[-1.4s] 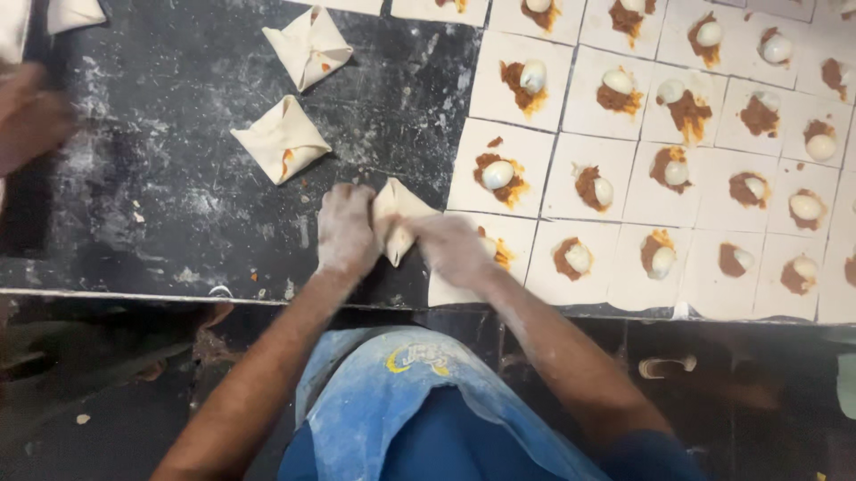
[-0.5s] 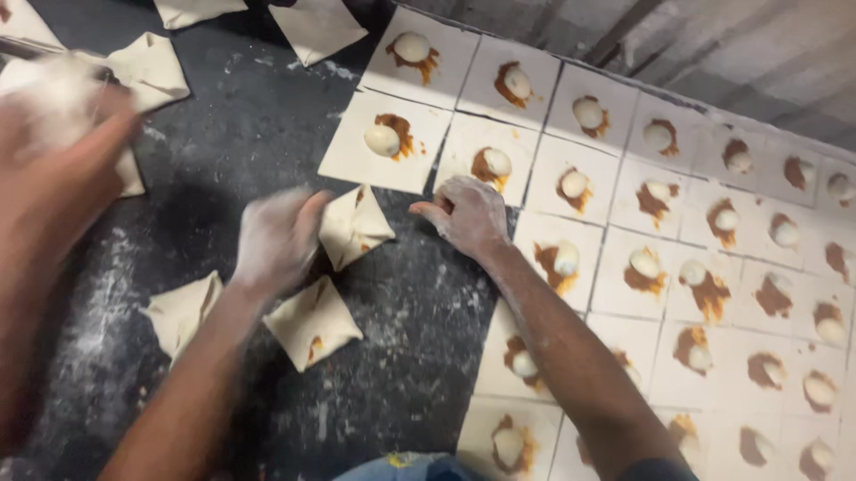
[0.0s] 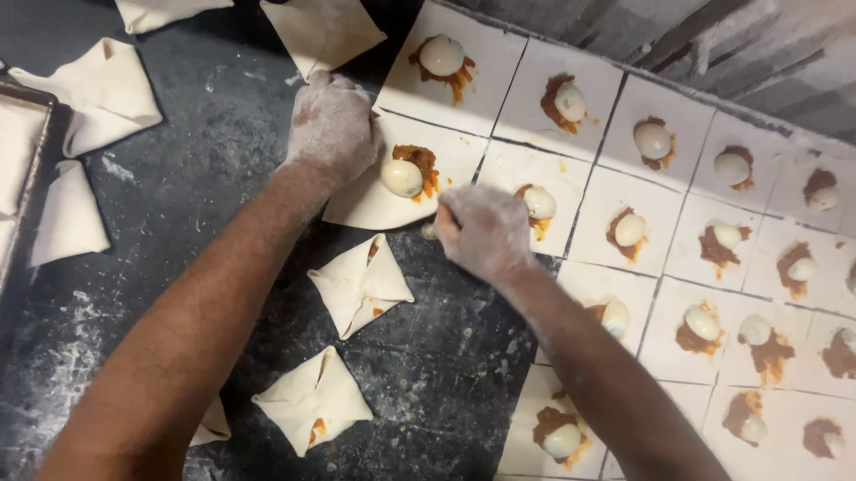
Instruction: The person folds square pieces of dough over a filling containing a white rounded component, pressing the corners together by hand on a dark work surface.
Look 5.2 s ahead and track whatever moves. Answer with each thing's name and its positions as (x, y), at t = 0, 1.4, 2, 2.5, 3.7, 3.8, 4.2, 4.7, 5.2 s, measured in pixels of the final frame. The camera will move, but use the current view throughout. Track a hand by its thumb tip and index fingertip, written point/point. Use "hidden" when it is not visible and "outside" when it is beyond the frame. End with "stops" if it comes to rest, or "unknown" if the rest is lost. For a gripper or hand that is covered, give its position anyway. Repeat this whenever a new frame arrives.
dough square with egg filling: (404, 174) (429, 165) (426, 166) (397, 176) (397, 176) (397, 176) (397, 176) (397, 176) hidden
dough square with egg filling: (447, 65) (447, 65) (447, 65) (449, 70) outside outside outside outside outside
left hand: (373, 120)/(360, 116) (411, 161)/(398, 156) (407, 149)/(401, 149) (395, 65)/(387, 58) (402, 442)/(395, 427) (403, 458)/(396, 437) outside/(400, 458) outside/(387, 474) outside
right hand: (446, 205)/(451, 218) (479, 145)/(480, 136) (409, 217)/(407, 195) (501, 139)/(498, 123) outside outside (463, 450)/(446, 440) (509, 457)/(503, 453) outside

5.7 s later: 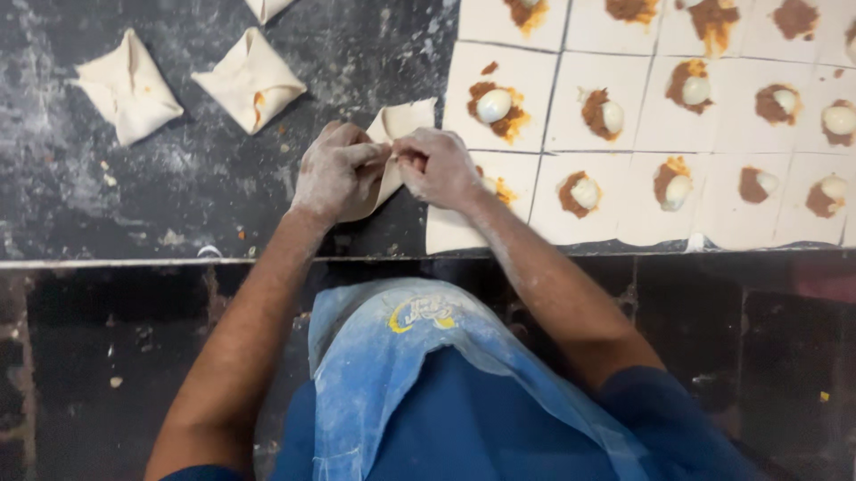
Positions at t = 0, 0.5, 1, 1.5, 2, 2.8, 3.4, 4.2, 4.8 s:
dough square with egg filling: (385, 160) (376, 166) (397, 149) (396, 159) (384, 157) (325, 171) (320, 179) stops
dough square with egg filling: (483, 199) (483, 199) (483, 199) (483, 199) (483, 199) (483, 199) (494, 199) (501, 195) (492, 191)
left hand: (382, 163)/(386, 159) (335, 227)/(340, 217) (386, 156)/(376, 155) (382, 152)/(373, 153) (313, 129)/(313, 124) (375, 177)/(356, 156) (492, 201)/(485, 208) (498, 206)/(496, 197) (487, 177)/(476, 190)
right hand: (404, 159)/(398, 153) (384, 159)/(389, 155) (434, 109)/(435, 105) (400, 194)/(387, 170) (343, 214)/(343, 134) (534, 246)/(534, 236) (507, 209)/(498, 182) (524, 190)/(515, 185) (499, 236)/(489, 210)

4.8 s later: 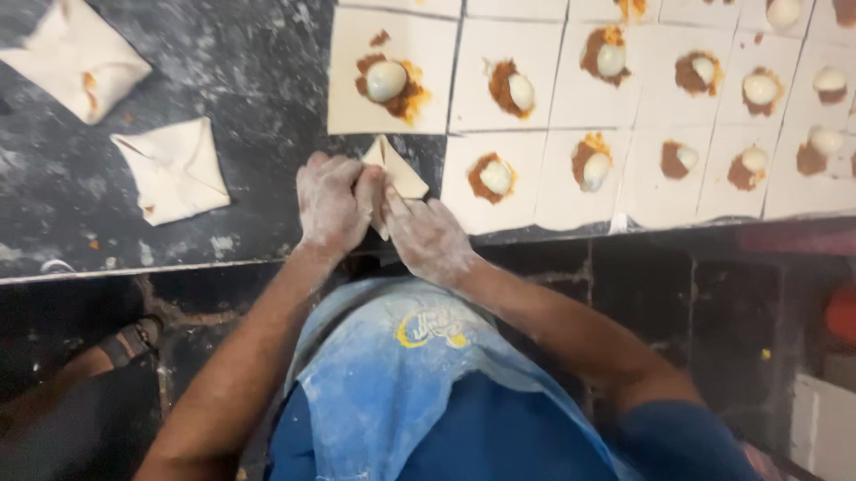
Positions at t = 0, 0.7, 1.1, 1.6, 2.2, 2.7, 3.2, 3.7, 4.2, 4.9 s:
dough square with egg filling: (392, 180) (284, 68) (216, 26) stops
dough square with egg filling: (391, 76) (391, 76) (373, 136) (391, 179) (376, 178) (401, 173) (393, 169) (404, 179) (333, 111) (333, 111)
dough square with egg filling: (491, 180) (491, 180) (491, 180) (491, 180) (491, 180) (491, 180) (491, 180) (491, 180) (491, 180) (517, 184)
left hand: (376, 166)/(366, 180) (269, 47)/(232, 27) (355, 80)/(345, 68) (371, 191)/(382, 166) (326, 225)/(328, 218) (393, 171)/(381, 164) (390, 161)/(378, 158) (403, 182)/(380, 153) (441, 152)/(435, 151) (512, 210)/(525, 196)
right hand: (403, 229)/(390, 202) (444, 138)/(451, 138) (380, 211)/(390, 216) (416, 201)/(415, 196) (394, 176)/(386, 165) (428, 152)/(424, 145) (404, 184)/(397, 171) (525, 211)/(530, 203) (535, 225)/(544, 233) (519, 179)/(509, 167)

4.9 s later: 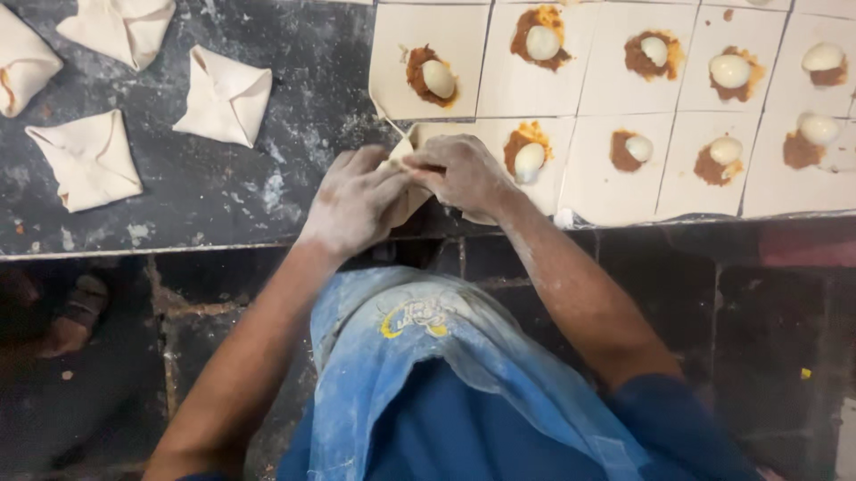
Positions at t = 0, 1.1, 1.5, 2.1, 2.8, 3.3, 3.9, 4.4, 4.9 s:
dough square with egg filling: (412, 171) (428, 164) (426, 164) (426, 169) (409, 205) outside outside stops
dough square with egg filling: (429, 67) (429, 67) (429, 67) (429, 67) (429, 67) (429, 67) (405, 149) (416, 155) (407, 157)
left hand: (396, 198)/(404, 183) (410, 166)/(401, 167) (412, 165)/(401, 165) (410, 163)/(401, 159) (411, 223)/(401, 208) (34, 144)/(0, 134) (377, 102)/(373, 102) (406, 160)/(411, 148) (360, 213)/(365, 205)
right hand: (420, 167)/(408, 154) (459, 145)/(467, 132) (457, 142)/(460, 141) (440, 215)/(421, 186) (484, 146)/(481, 138) (469, 117)/(480, 122) (446, 200)/(450, 207) (417, 167)/(428, 157) (421, 155)/(412, 148)

